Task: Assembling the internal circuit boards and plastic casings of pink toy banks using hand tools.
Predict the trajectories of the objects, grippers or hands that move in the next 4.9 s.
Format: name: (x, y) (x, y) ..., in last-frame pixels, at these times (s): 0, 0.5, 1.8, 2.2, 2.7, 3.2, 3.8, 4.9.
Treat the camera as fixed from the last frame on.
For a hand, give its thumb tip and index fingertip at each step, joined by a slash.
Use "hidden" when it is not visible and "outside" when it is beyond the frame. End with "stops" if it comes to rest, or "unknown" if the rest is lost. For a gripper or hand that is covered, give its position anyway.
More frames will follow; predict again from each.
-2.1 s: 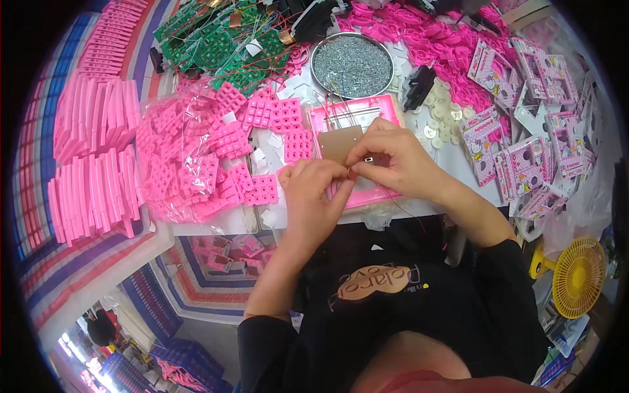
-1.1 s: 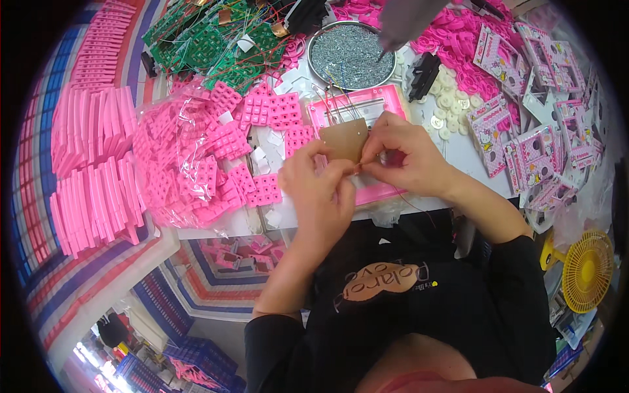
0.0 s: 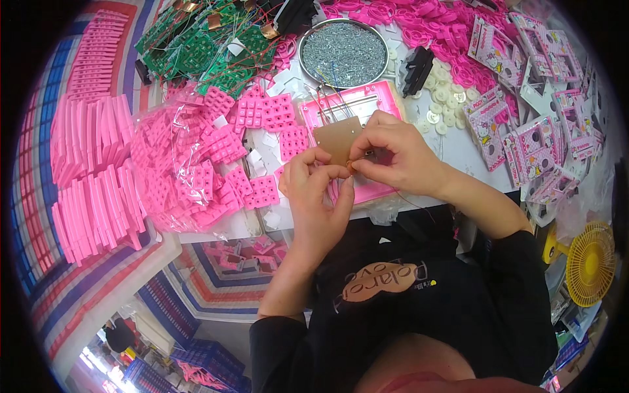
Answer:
pink toy bank front panel: (354, 140) (354, 140) (354, 140) (354, 140) (354, 140) (354, 140) (364, 140) (365, 151)
brown circuit board with wires: (338, 138) (338, 138) (339, 146) (341, 146) (344, 146) (338, 133) (342, 143) (343, 149)
left hand: (346, 181)/(341, 174) (346, 178)/(341, 172) (329, 171)/(321, 159) (336, 220)/(322, 201) (323, 180)/(324, 169) (367, 172)/(379, 162) (384, 182)/(388, 169) (372, 210)/(397, 188)
right hand: (360, 166)/(357, 157) (360, 176)/(356, 165) (368, 200)/(363, 192) (362, 198)/(349, 178) (376, 204)/(362, 182) (386, 222)/(383, 210) (407, 199)/(412, 195) (347, 103)/(357, 100)

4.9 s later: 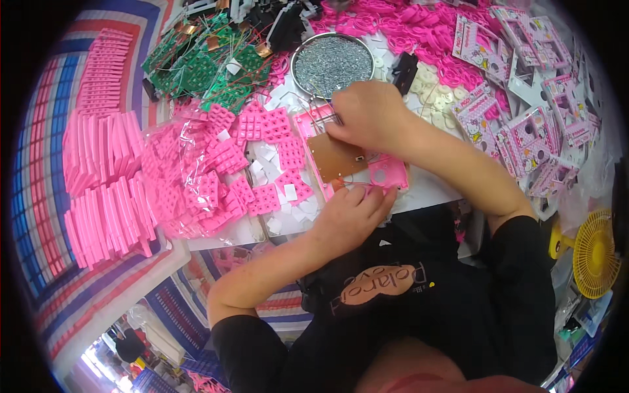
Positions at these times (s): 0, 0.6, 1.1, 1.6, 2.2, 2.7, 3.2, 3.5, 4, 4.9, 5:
left hand: (369, 213)/(391, 190) (316, 115)/(308, 105) (320, 125)/(317, 112) (334, 125)/(333, 120) (353, 131)/(350, 128) (348, 128)/(337, 126) (347, 125)/(340, 122) (348, 122)/(339, 121) (352, 118)/(350, 111) (326, 123)/(323, 119) (326, 124)/(323, 120)
right hand: (337, 113)/(347, 109) (354, 169)/(344, 155) (349, 120)/(345, 112) (365, 153)/(368, 147) (369, 156)/(371, 150) (368, 134)/(366, 128) (373, 146)/(365, 137) (373, 148)/(368, 141) (377, 146)/(363, 137) (340, 120)/(338, 111) (343, 123)/(339, 112)

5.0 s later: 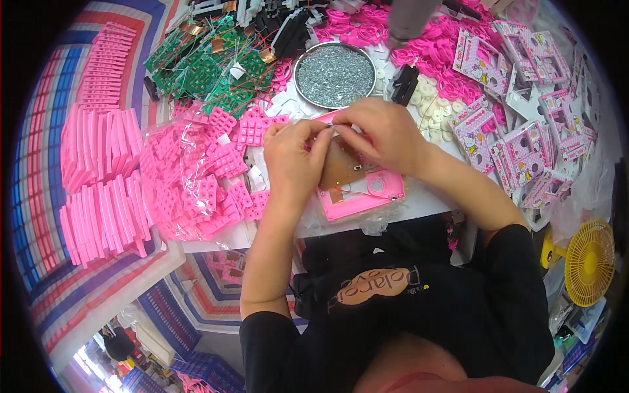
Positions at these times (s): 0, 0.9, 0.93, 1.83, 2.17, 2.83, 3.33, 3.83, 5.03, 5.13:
brown circuit board with wires: (340, 164) (340, 164) (339, 163) (344, 163) (340, 167) (344, 172) (332, 176) hidden (330, 183) (335, 183)
black and grey roller mechanism: (464, 10) (464, 10) (464, 10) (464, 10) (448, 4) (340, 161) (341, 162) (333, 169) stops
left hand: (327, 132)/(324, 129) (331, 140)/(326, 142) (330, 140)/(326, 143) (325, 158)/(324, 154) (323, 162)/(322, 155) (316, 153)/(315, 149) (318, 158)/(318, 149) (314, 163)/(311, 159) (319, 164)/(318, 154) (323, 163)/(322, 153)
right hand: (344, 132)/(341, 121) (366, 174)/(351, 142) (366, 175)/(351, 142) (450, 39)/(451, 30) (449, 17)/outside (365, 166)/(353, 122) (357, 174)/(337, 142) (348, 174)/(327, 159) (353, 170)/(335, 149) (356, 170)/(336, 150)

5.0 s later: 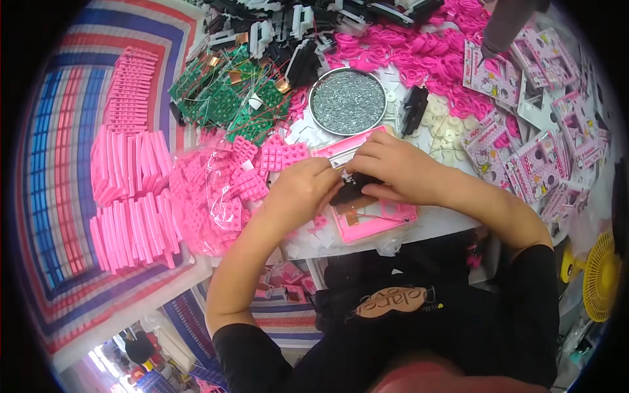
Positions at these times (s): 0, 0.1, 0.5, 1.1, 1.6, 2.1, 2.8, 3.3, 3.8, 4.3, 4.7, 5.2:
brown circuit board with wires: (350, 204) (354, 205) (355, 199) (357, 190) stops
black and grey roller mechanism: (354, 189) (355, 189) (350, 190) (361, 186) (361, 186) (361, 186) (359, 191) (359, 191) (361, 172) (357, 147) (359, 148) (352, 148)
grey hanging electric screwdriver: (509, 22) (509, 22) (509, 22) (509, 22) outside (510, 143) (455, 151) (449, 160) (413, 7) stops
left hand: (340, 186)/(339, 177) (344, 185)/(342, 176) (344, 178)/(341, 174) (343, 107)/(336, 103) (354, 100)/(347, 101) (365, 186)/(360, 186) (360, 203)/(342, 178) (362, 202)/(344, 179) (356, 192)/(338, 167) (354, 185)/(323, 149) (357, 185)/(338, 154) (340, 109)/(332, 107)
right hand: (372, 192)/(353, 173) (375, 192)/(355, 173) (374, 199)/(364, 179) outside (377, 46)/(349, 9) (383, 196)/(375, 147) (341, 191)/(337, 162) (338, 193)/(343, 178) (376, 189)/(341, 130) (366, 139)/(376, 142) (378, 151)/(372, 127) (382, 148)/(380, 124)

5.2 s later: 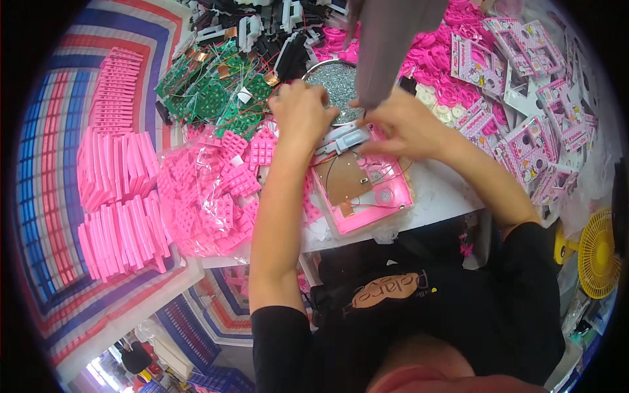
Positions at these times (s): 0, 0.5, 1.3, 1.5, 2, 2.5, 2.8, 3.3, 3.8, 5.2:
pink toy bank front panel: (360, 178) (360, 178) (360, 178) (360, 178) (360, 178) (317, 235) (272, 311) hidden hidden hidden
brown circuit board with wires: (343, 179) (343, 179) (343, 179) (343, 179) (343, 179) (300, 251) hidden hidden hidden hidden
black and grey roller mechanism: (341, 140) (353, 137) (353, 137) (341, 132) (351, 137) (281, 225) hidden hidden hidden hidden
grey hanging electric screwdriver: (393, 39) (350, 21) (506, 85) (489, 95) (379, 69) outside stops
dark pink plastic dial knob: hidden hidden hidden hidden hidden (457, 69) (443, 72) (375, 171) (378, 184) (378, 184)
pink toy bank front panel: hidden hidden hidden hidden hidden hidden hidden hidden (89, 255) (350, 159)
left hand: (327, 103)/(319, 102) (341, 92)/(337, 79) (366, 161)/(362, 157) (364, 154)/(357, 147) (354, 148)/(350, 136) (280, 233)/(268, 213) (271, 307)/(259, 284) (387, 227)/(386, 189) (105, 212)/(89, 227) (323, 195)/(288, 148)
right hand: (370, 139)/(368, 116) (311, 56)/(299, 27) (400, 127)/(395, 104) (372, 133)/(379, 112) (333, 112)/(335, 88) (446, 73)/(448, 67) (453, 83)/(458, 82) (383, 167)/(387, 162) (403, 157)/(398, 146) (519, 41)/(514, 26)

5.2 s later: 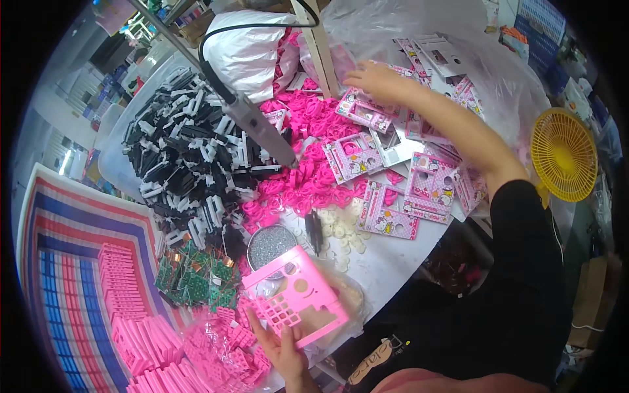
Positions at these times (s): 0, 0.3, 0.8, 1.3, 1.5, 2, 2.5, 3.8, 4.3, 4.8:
pink toy bank front panel: (295, 298) (289, 299) (273, 292) (284, 292) (285, 294) (287, 299) (287, 299) (266, 289) (309, 301) (308, 303)
printed cartoon face card: hidden hidden (296, 308) (284, 319) (284, 319) (285, 321) (286, 320) (280, 303) (291, 289) (291, 291)
left hand: (289, 329)/(254, 309) (300, 331)/(278, 317) (308, 340)/(306, 325) (306, 325)/(255, 321) (308, 324)/(256, 319) (308, 324)/(258, 318) (313, 322)/(262, 321) (246, 322)/(244, 311) (312, 346)/(309, 329) (352, 372)/(347, 367)
right hand: (363, 100)/(352, 91) (390, 67)/(387, 64) (324, 288)/(309, 264) (299, 327)/(281, 298) (303, 330)/(286, 301) (310, 333)/(287, 304) (317, 337)/(291, 311) (323, 292)/(303, 281) (334, 289)/(304, 262) (355, 263)/(340, 250)

